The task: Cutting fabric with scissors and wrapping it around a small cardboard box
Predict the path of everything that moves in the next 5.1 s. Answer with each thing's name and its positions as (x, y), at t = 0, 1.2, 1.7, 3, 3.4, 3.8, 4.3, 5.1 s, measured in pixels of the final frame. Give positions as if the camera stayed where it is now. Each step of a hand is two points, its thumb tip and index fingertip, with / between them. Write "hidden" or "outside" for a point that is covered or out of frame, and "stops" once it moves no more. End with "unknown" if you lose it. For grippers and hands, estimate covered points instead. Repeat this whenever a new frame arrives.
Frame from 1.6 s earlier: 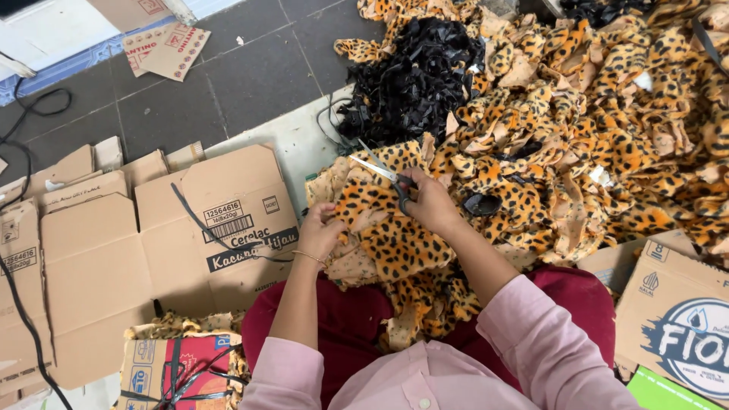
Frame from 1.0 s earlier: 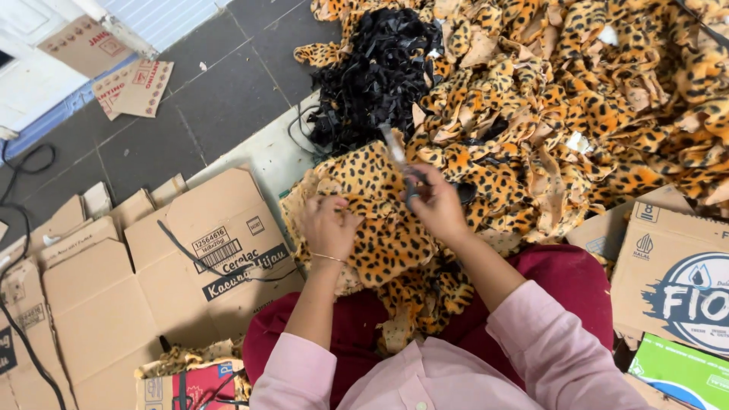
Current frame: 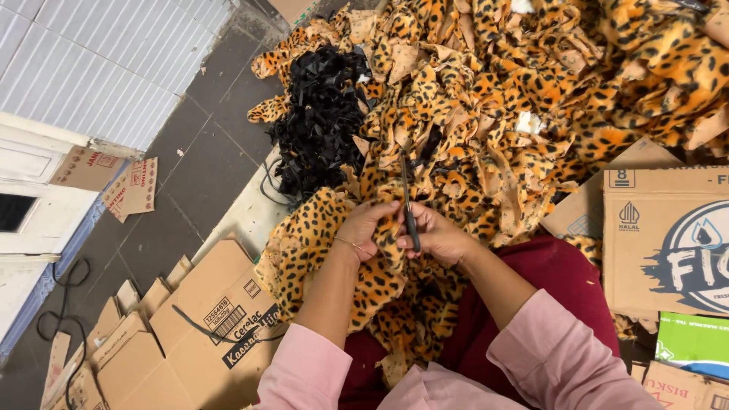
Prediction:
scissors with dark handles: (408, 211) (394, 234) (395, 234) (403, 229) (379, 233) (313, 251) (278, 214) (277, 250)
leopard-print fabric scrap: (390, 222) (368, 215) (372, 218) (382, 236) (341, 249) (281, 273) (279, 259) (269, 253)
left hand: (403, 205)/(398, 200) (368, 216)/(341, 207) (376, 221)/(352, 208) (392, 238)/(384, 225) (317, 229)/(314, 226) (250, 255)/(250, 256) (264, 271)/(254, 271) (291, 259)/(287, 251)
right hand: (396, 243)/(398, 222) (399, 257)/(383, 239) (395, 259)/(385, 244) (393, 252)/(391, 237) (365, 275)/(365, 249) (301, 287)/(309, 265) (300, 241)/(291, 221) (294, 259)/(283, 239)

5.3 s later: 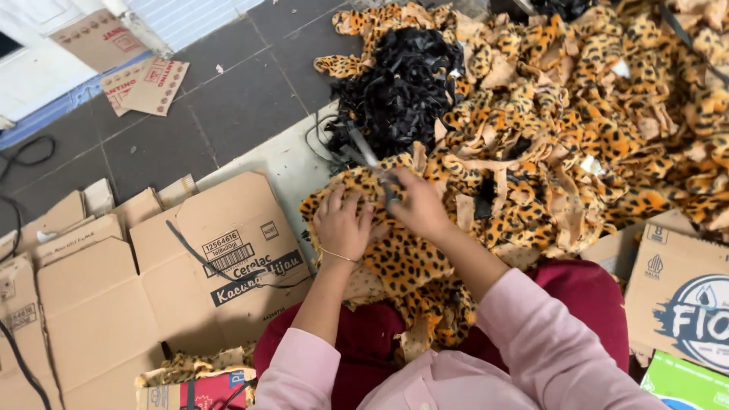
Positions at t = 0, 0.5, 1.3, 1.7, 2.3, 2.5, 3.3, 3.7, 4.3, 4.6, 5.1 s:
scissors with dark handles: (378, 171) (528, 198) (517, 200) (511, 208) (507, 215) (512, 216) (535, 191) (517, 225) (482, 231) stops
leopard-print fabric strip: (487, 165) (487, 165) (475, 152) (485, 190) (475, 204) (478, 204) (480, 209) (452, 210) (456, 215) (450, 219) (466, 232)
left hand: (369, 206)/(359, 196) (471, 222)/(473, 200) (460, 156)/(461, 142) (492, 192)/(479, 173) (477, 203)/(455, 179) (479, 203)/(456, 179) (475, 192)/(461, 178) (448, 206)/(430, 205) (462, 218)/(448, 218) (447, 226)/(441, 225) (464, 234)/(459, 233)
right hand: (387, 204)/(383, 175) (503, 207)/(522, 198) (515, 224)/(501, 197) (508, 229)/(491, 200) (500, 238)/(492, 220) (504, 237)/(497, 220) (523, 205)/(514, 200) (518, 243)/(505, 244) (482, 243)/(469, 245) (486, 257)/(481, 254) (482, 259)/(477, 251)

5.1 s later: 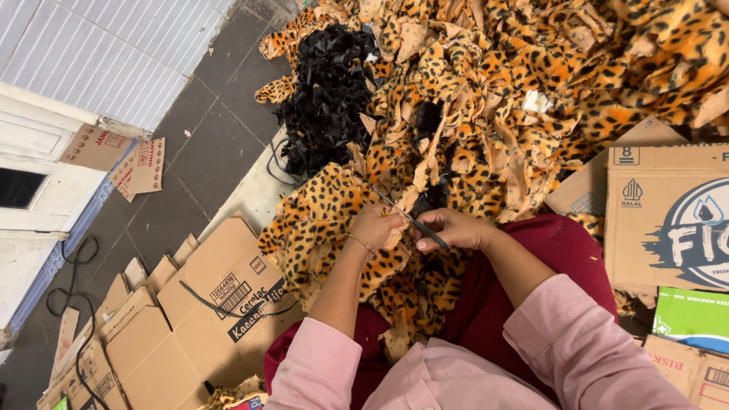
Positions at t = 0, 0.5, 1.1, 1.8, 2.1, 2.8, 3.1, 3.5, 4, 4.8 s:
scissors with dark handles: (412, 221) (414, 220) (433, 195) (325, 225) (284, 240) (309, 262) (323, 245) (459, 153) (503, 158) (373, 237)
leopard-print fabric strip: (399, 222) (399, 227) (394, 239) (298, 269) (263, 280) (303, 272) (311, 265) hidden hidden hidden
leopard-print fabric scrap: hidden hidden hidden hidden hidden hidden hidden (484, 152) (486, 170) (348, 238)
left hand: (402, 223)/(400, 222) (407, 226)/(404, 227) (393, 252)/(385, 210) (298, 284)/(289, 261) (261, 281)/(258, 274) (313, 273)/(312, 261) (314, 272)/(313, 258) (379, 241)/(382, 230) (424, 212)/(425, 205) (314, 226)/(311, 218)
right hand: (412, 247)/(412, 239) (412, 246)/(413, 237) (412, 225)/(416, 211) (317, 248)/(316, 228) (279, 258)/(269, 238) (324, 278)/(312, 259) (320, 266)/(314, 243) (458, 176)/(468, 161) (468, 161)/(495, 148) (376, 256)/(375, 232)

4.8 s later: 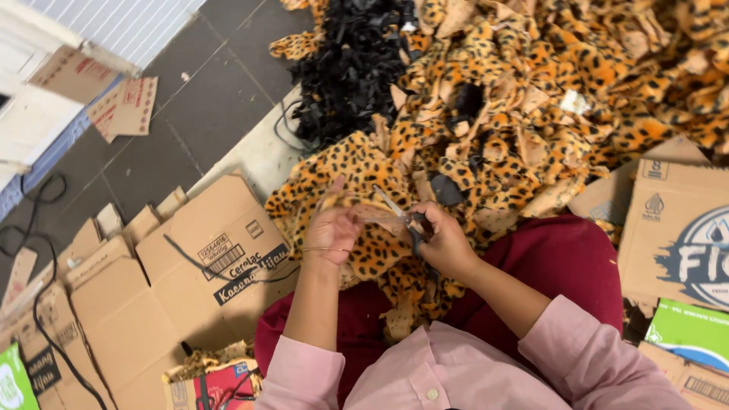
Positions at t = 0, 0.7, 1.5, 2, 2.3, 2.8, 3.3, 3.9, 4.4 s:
scissors with dark handles: (406, 219) (303, 189) (277, 202) (282, 208) (309, 192) (324, 198) (360, 169) (457, 169) (496, 159)
leopard-print fabric scrap: (374, 216) (302, 226) (297, 244) (304, 247) (292, 226) (292, 226) hidden hidden hidden
left hand: (348, 199)/(344, 190) (287, 267)/(282, 255) (324, 285)/(313, 264) (342, 280)/(339, 269) (299, 257)/(294, 236) (338, 230)/(319, 207) (333, 213)/(320, 197) (467, 176)/(466, 163) (533, 184)/(523, 155)
right hand: (405, 239)/(409, 215) (313, 198)/(290, 183) (279, 223)/(273, 209) (287, 219)/(279, 211) (319, 214)/(301, 190) (334, 217)/(319, 194) (365, 203)/(361, 176) (460, 205)/(470, 181) (612, 195)/(642, 143)

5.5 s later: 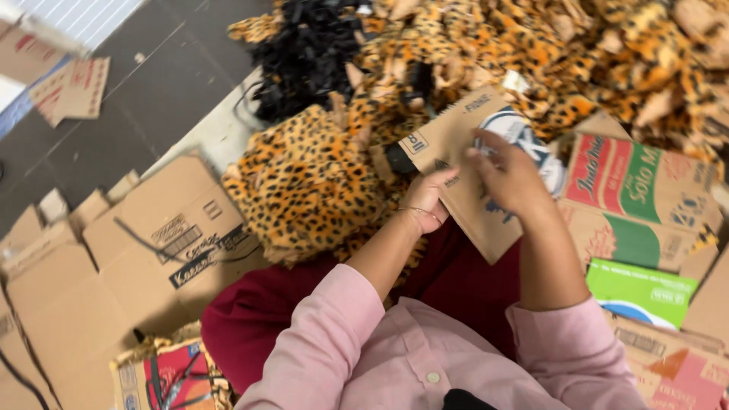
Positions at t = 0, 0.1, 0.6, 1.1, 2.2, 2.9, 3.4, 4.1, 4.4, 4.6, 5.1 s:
FIOKE cardboard piece: (481, 171) (467, 171) (304, 178) (289, 186) (296, 186) (297, 187) (300, 186) (295, 185) stops
left hand: (463, 166)/(458, 162) (441, 178)/(437, 171) (242, 214)/(219, 196) (246, 203)/(228, 184) (293, 182)/(285, 164) (314, 188)/(282, 165) stops
right hand: (473, 158)/(472, 132) (484, 142)/(503, 118) (350, 152)/(347, 129) (307, 161)/(300, 142) (293, 174)/(288, 157) (355, 133)/(368, 132) (388, 139)/(392, 122) (363, 164)/(367, 169) (371, 109)/(374, 113) (363, 99)/(361, 102) (264, 161)/(264, 176)

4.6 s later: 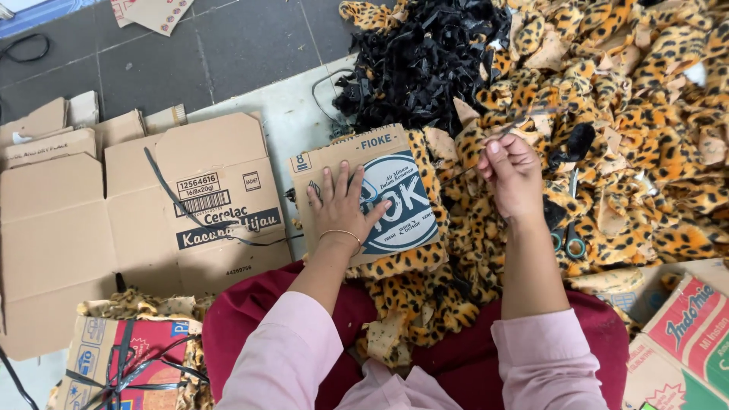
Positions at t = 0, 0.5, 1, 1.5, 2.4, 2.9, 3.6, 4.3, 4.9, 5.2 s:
black plastic string: (205, 227) (202, 228) (209, 225) (210, 228) (250, 208) (367, 145) (338, 165) (371, 166) stops
left hand: (388, 204)/(360, 169) (381, 207)/(356, 172) (315, 184)/(290, 158) (315, 181)/(302, 158) (249, 205)/(258, 203) (344, 161)/(337, 144) (368, 190)/(360, 181) (372, 178)/(374, 166) (369, 189)/(368, 174) (369, 180)/(366, 168)
right hand: (491, 141)/(486, 141) (351, 161)/(341, 176) (354, 155)/(344, 166) (328, 172)/(329, 185) (311, 198)/(334, 205) (361, 153)/(354, 175) (313, 194)/(322, 184) (379, 213)/(381, 212) (379, 183)/(383, 171) (378, 178)/(381, 172)

